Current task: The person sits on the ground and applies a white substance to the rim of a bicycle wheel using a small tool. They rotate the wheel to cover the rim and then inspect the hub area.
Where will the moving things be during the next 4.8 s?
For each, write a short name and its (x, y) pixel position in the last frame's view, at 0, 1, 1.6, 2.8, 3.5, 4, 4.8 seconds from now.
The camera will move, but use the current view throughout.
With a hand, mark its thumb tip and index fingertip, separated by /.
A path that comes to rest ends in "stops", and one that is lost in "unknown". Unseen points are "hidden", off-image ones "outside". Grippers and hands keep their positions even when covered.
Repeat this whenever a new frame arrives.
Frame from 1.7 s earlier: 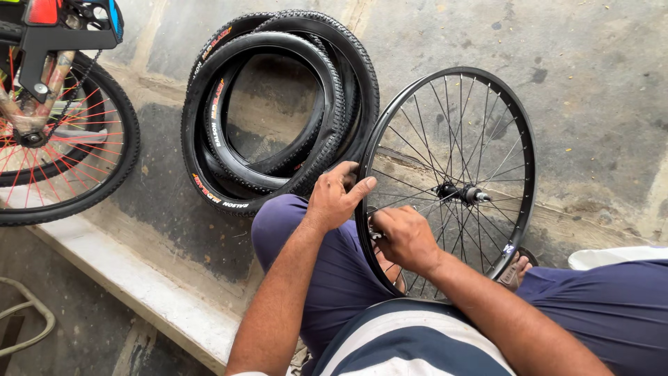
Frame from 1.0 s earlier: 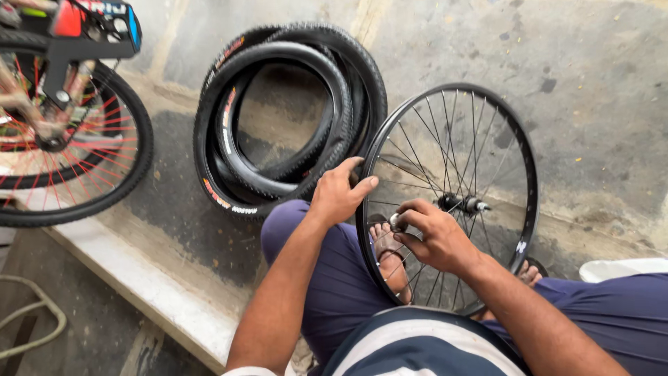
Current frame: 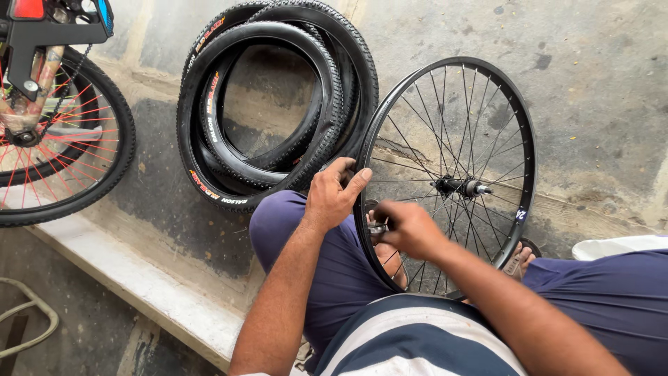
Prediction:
small round silver spoke wrench: (377, 229) (376, 227) (375, 227) (380, 212) (374, 217) (384, 187) (396, 190)
left hand: (368, 172)/(355, 165) (369, 173)/(356, 167) (367, 172)/(353, 164) (367, 172)/(349, 158) (359, 162)/(354, 161) (354, 167)/(356, 166) (368, 179)/(369, 179)
right hand: (381, 234)/(379, 214) (372, 236)/(370, 226) (377, 237)/(372, 215) (382, 225)/(379, 212) (370, 231)/(365, 210) (381, 197)/(384, 186) (402, 195)/(397, 191)

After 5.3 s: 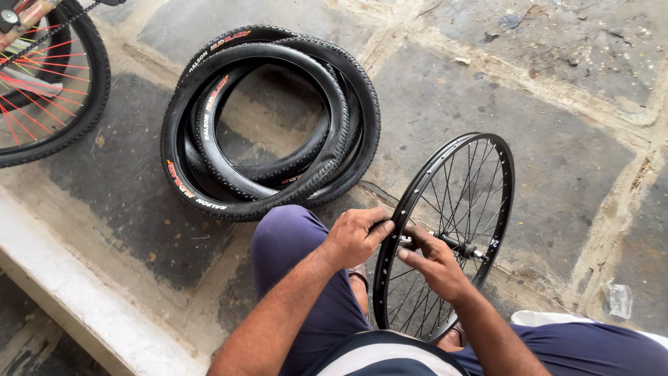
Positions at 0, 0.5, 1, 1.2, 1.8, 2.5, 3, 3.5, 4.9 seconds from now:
black spoked bicycle wheel without tire: (445, 242) (465, 252) (503, 266) (524, 273) (531, 211) (475, 244) (422, 245) (405, 228) (412, 227)
small round silver spoke wrench: (406, 241) (406, 248) (433, 245) (501, 232) outside (444, 247) (367, 278) (340, 266) (344, 271)
left hand: (389, 225)/(391, 221) (395, 230)/(397, 228) (451, 261)/(438, 230) (492, 257)/(482, 223) (491, 224)/(477, 168) (422, 297)/(411, 254) (378, 185)/(367, 156) (354, 181)/(347, 157) (357, 190)/(348, 158)
right hand: (402, 253)/(396, 230) (409, 250)/(398, 234) (437, 245)/(431, 233) (499, 229)/(496, 218) outside (442, 259)/(448, 243) (368, 283)/(362, 270) (350, 273)/(344, 260) (342, 284)/(343, 264)

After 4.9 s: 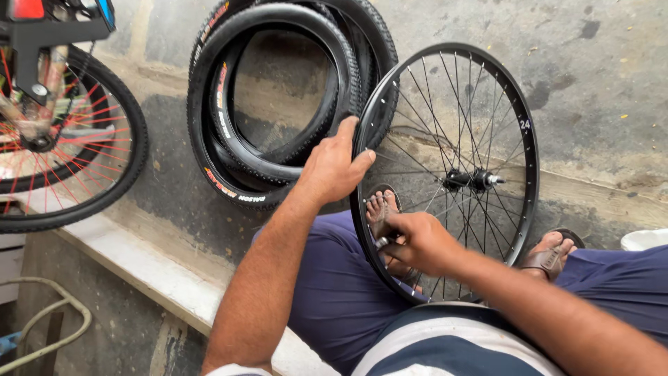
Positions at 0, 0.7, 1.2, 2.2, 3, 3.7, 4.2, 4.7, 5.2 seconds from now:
black spoked bicycle wheel without tire: (447, 176) (448, 176) (453, 175) (461, 176) (463, 176) (464, 176) (464, 175) stops
small round silver spoke wrench: (382, 242) (384, 247) (399, 247) (390, 234) (392, 236) (389, 238) (390, 233) (413, 266) (409, 268)
left hand: (370, 154)/(352, 119) (373, 148)/(355, 117) (377, 155)/(360, 118) (383, 153)/(361, 145) (384, 157)/(362, 146) (383, 157)/(361, 149) (384, 157)/(362, 144) (381, 163)/(364, 123) (378, 166)/(363, 124)
right hand: (383, 256)/(379, 235) (384, 266)/(370, 238) (401, 251)/(397, 241) (391, 253)/(383, 234) (392, 249)/(390, 229) (391, 242)/(385, 223) (393, 248)/(391, 233) (417, 273)/(414, 266) (422, 272)/(415, 261)

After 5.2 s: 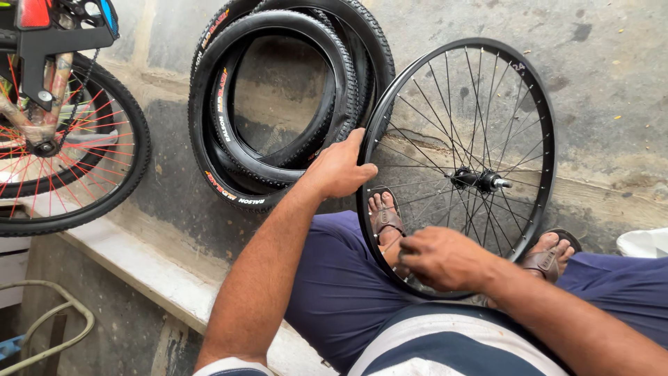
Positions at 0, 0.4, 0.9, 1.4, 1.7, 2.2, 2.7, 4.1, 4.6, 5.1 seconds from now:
small round silver spoke wrench: (403, 267) (386, 235) (386, 239) (388, 241) (388, 243) (386, 243) (389, 238) (398, 221) (384, 229) (382, 228)
left hand: (371, 169)/(357, 128) (370, 171)/(356, 139) (371, 173)/(357, 142) (378, 161)/(362, 156) (380, 159)/(360, 157) (380, 161)/(361, 154) (381, 159)/(361, 152) (370, 165)/(358, 138) (374, 167)/(359, 149) (376, 166)/(361, 146)
right hand: (415, 272)/(408, 261) (390, 246)/(382, 234) (388, 249)/(383, 226) (390, 249)/(380, 228) (393, 250)/(387, 223) (394, 253)/(381, 233) (388, 247)/(389, 237) (407, 240)/(403, 228) (392, 236)/(385, 222) (391, 238)/(378, 220)

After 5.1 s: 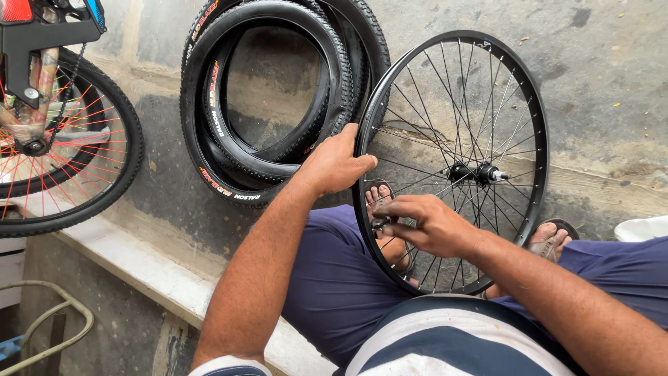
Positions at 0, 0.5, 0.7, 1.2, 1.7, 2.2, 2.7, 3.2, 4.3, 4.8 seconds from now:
left hand: (371, 160)/(356, 139) (372, 161)/(356, 143) (372, 161)/(356, 143) (378, 152)/(361, 145) (376, 141)/(357, 147) (376, 144)/(357, 147) (377, 143)/(357, 146) (378, 145)/(358, 146) (388, 138)/(365, 158) (383, 143)/(361, 158)

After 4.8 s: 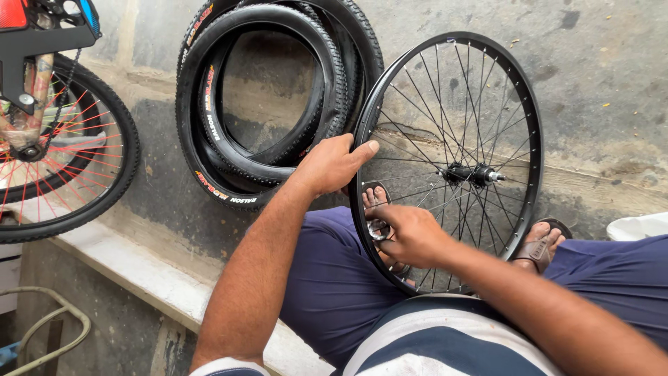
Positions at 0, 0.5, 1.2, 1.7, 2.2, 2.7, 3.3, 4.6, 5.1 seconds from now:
small round silver spoke wrench: (378, 229) (379, 227) (379, 230) (381, 236) (391, 216) (376, 220) (376, 227) stops
left hand: (374, 145)/(353, 161) (373, 147)/(353, 162) (375, 147)/(355, 160) (379, 135)/(358, 129) (367, 158)/(351, 138) (374, 151)/(352, 146) (375, 154)/(355, 147) (374, 145)/(352, 152) (375, 147)/(353, 150)
right hand: (379, 241)/(371, 214) (382, 239)/(374, 225) (380, 236)/(378, 219) (377, 247)/(376, 233) (398, 234)/(396, 221) (383, 227)/(376, 217) (385, 228)/(377, 211) (378, 245)/(376, 225) (381, 243)/(372, 224)

